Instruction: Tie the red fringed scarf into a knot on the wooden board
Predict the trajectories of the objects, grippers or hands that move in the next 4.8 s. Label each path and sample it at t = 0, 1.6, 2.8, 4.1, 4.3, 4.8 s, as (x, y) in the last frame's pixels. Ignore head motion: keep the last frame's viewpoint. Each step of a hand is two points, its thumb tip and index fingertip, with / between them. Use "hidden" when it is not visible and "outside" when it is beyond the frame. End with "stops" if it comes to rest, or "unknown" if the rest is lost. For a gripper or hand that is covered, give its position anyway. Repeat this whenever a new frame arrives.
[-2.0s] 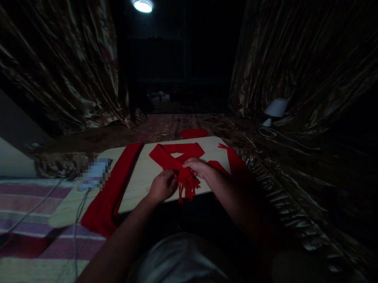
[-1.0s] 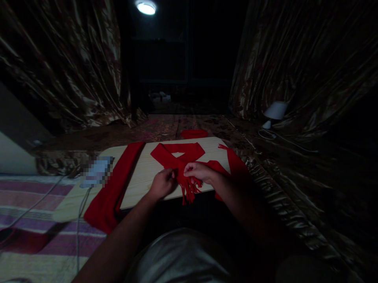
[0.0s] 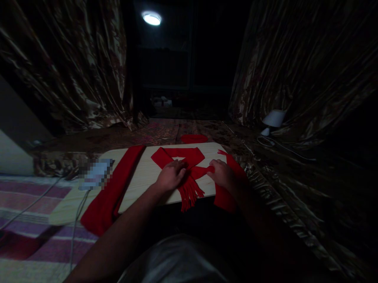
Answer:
red fringed scarf: (188, 167) (183, 170) (181, 166) (179, 167) (179, 170) (178, 160)
right hand: (209, 173)/(209, 167) (177, 169)/(172, 169) (202, 155)/(197, 152) (166, 146)/(162, 144) (166, 154)/(161, 145) (176, 173)/(175, 172)

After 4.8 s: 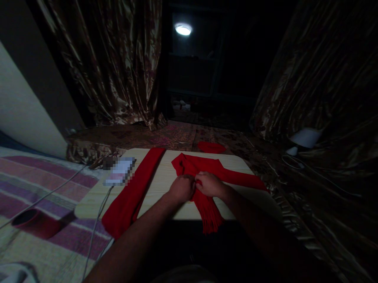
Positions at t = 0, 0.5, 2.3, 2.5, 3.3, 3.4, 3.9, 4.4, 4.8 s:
red fringed scarf: (200, 171) (200, 182) (200, 183) (200, 183) stops
left hand: (194, 184)/(196, 185) (191, 191)/(194, 181) (183, 159)/(180, 158) (179, 150)/(181, 147) (178, 158)/(173, 154) (178, 157)/(174, 153) (174, 153)/(173, 145) (177, 160)/(173, 163) (180, 163)/(175, 162)
right hand: (197, 185)/(196, 183) (207, 179)/(207, 167) (184, 176)/(186, 174) (187, 172)/(189, 170) (188, 174)/(188, 174) (189, 175)/(187, 173) (191, 173)/(188, 173) (190, 174)/(187, 171) (194, 164)/(197, 159)

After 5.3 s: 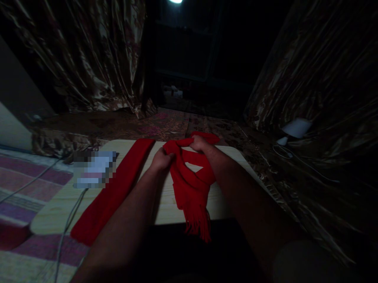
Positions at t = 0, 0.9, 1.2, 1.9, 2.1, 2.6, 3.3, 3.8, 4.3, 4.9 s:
left hand: (175, 155)/(172, 151) (176, 154)/(172, 141) (178, 157)/(177, 141) (179, 154)/(170, 138) (179, 153)/(169, 137) (178, 153)/(177, 141) (176, 153)/(174, 142) (173, 152)/(170, 142) (173, 153)/(171, 141) (169, 151)/(168, 142)
right hand: (191, 145)/(191, 140) (201, 147)/(204, 145) (192, 150)/(186, 145) (185, 140)/(179, 138) (186, 141)/(181, 139) (187, 149)/(177, 143) (189, 146)/(185, 146) (187, 148)/(188, 147) (187, 151)/(188, 152) (189, 157)/(187, 154)

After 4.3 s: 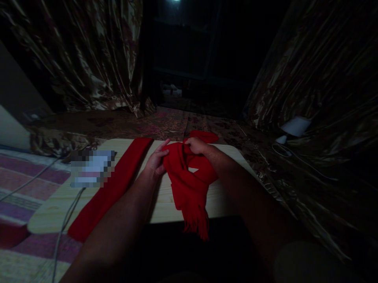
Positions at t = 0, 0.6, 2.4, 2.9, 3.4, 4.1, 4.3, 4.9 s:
left hand: (171, 152)/(169, 140) (167, 150)/(166, 141) (169, 152)/(164, 151) (193, 155)/(193, 151) (197, 160)/(196, 154) (193, 156)/(192, 149) (189, 153)/(188, 144) (171, 157)/(169, 144)

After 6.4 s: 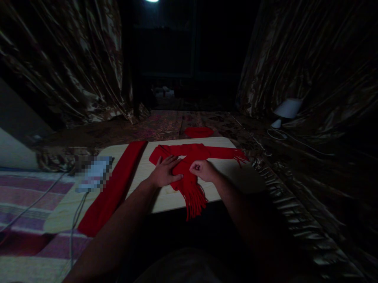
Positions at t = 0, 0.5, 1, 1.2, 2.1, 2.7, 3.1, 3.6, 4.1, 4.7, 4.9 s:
left hand: (183, 177)/(181, 159) (182, 176)/(181, 160) (183, 177)/(181, 159) (183, 177)/(181, 160) (170, 160)/(170, 153) (159, 160)/(159, 154) stops
right hand: (191, 171)/(190, 171) (236, 147)/(230, 149) (183, 171)/(180, 170) (183, 170)/(181, 171) (212, 152)/(212, 145) (208, 154)/(205, 151) (207, 154)/(205, 151) (208, 154)/(205, 151) (208, 153)/(205, 151) (212, 152)/(210, 148) (222, 152)/(222, 147)

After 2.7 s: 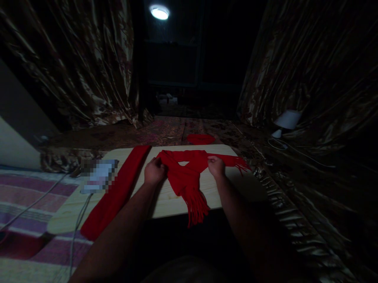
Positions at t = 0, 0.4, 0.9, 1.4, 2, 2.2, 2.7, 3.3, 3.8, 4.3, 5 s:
right hand: (210, 161)/(207, 158) (209, 161)/(207, 158) (209, 161)/(207, 158) (209, 160)/(207, 158) (214, 159)/(212, 156) (224, 159)/(223, 154) (219, 159)/(217, 156) (223, 153)/(220, 151) (220, 156)/(218, 156) (229, 152)/(226, 152) (242, 159)/(241, 160)

